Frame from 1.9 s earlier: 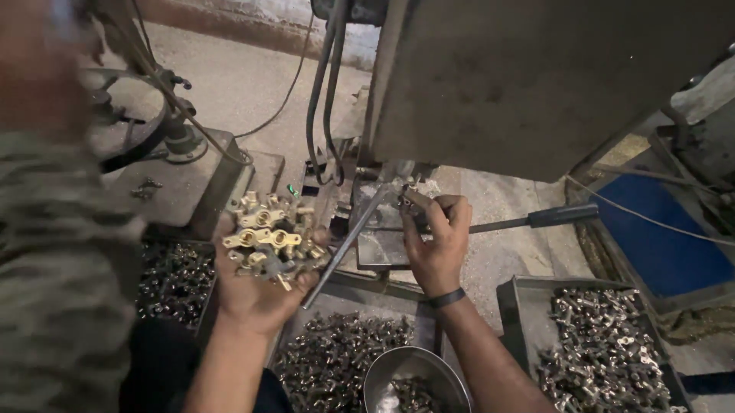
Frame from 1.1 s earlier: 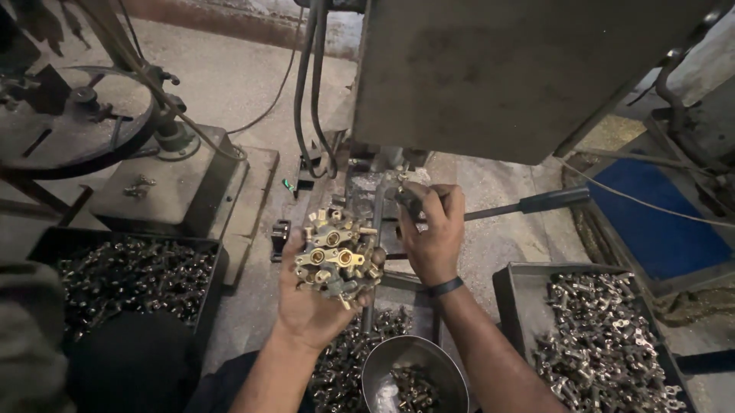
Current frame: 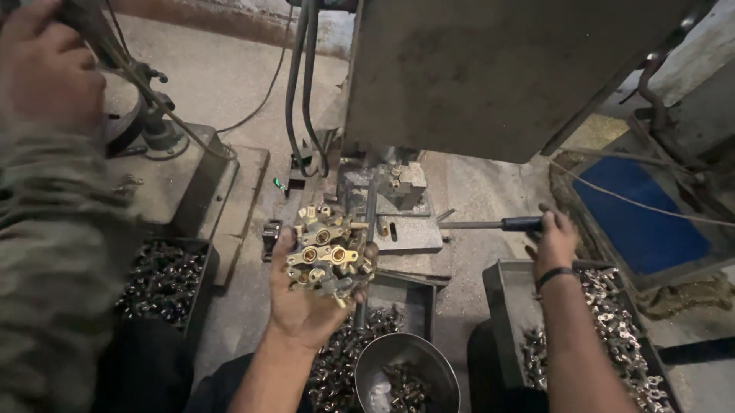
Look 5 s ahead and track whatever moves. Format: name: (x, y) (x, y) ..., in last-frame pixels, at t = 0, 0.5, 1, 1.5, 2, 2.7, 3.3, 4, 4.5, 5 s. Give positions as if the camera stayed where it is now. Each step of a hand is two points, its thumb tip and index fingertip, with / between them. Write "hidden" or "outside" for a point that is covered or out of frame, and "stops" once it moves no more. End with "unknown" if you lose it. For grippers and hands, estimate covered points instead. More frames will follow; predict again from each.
bunch of brass valve bodies: (328, 252) (329, 256) (331, 253) (315, 255) (387, 291) (332, 265) (294, 236) (300, 236) (297, 235) (349, 265)
single brass valve body: (396, 176) (396, 176) (396, 176) (400, 179) (397, 176) (399, 175) (377, 228) (357, 244) (429, 235) (300, 167)
metal lever with dark grip: (508, 224) (509, 223) (508, 199) stops
left hand: (282, 230)/(344, 218) (285, 232)/(343, 220) (288, 228)/(342, 222) (271, 230)/(333, 217) (347, 255)/(411, 257) (291, 233)/(357, 229) (243, 211)/(306, 201) (249, 210)/(309, 199) (248, 209)/(308, 201) (321, 238)/(364, 240)
right hand: (548, 212)/(541, 205) (551, 207)/(552, 204) (445, 203)/(454, 186) (397, 204)/(398, 185) (400, 206)/(400, 183) (398, 203)/(397, 180) (394, 207)/(395, 196) (360, 253)/(362, 239) (440, 232)/(432, 216) (327, 179)/(336, 156)

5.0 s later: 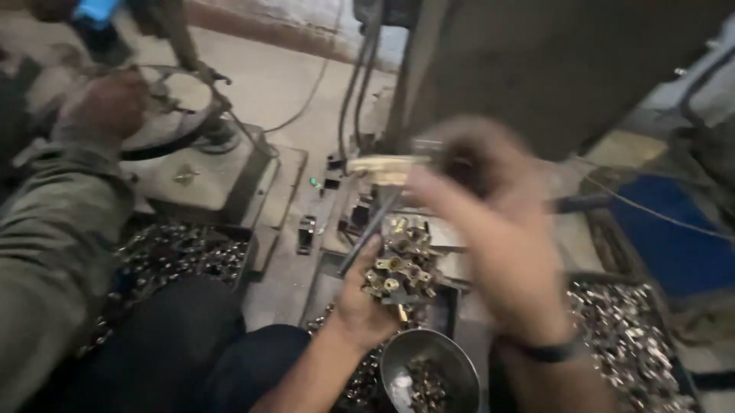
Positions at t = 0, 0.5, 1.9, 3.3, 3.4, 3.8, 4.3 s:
bunch of brass valve bodies: (402, 266) (433, 272) (426, 257) (432, 264) stops
single brass valve body: (385, 170) (181, 250) hidden hidden hidden hidden hidden
left hand: (377, 238)/(417, 244) (407, 241)/(445, 244) (390, 226)/(437, 241) (401, 236)/(446, 238) (403, 238)/(443, 240) (401, 237)/(443, 237) (399, 234)/(444, 245)
right hand: (410, 182)/(417, 162) (198, 260)/(198, 255) (422, 383)/(427, 353) (404, 406)/(403, 383) (404, 407)/(403, 383) (408, 408)/(402, 384) (417, 377)/(415, 373)

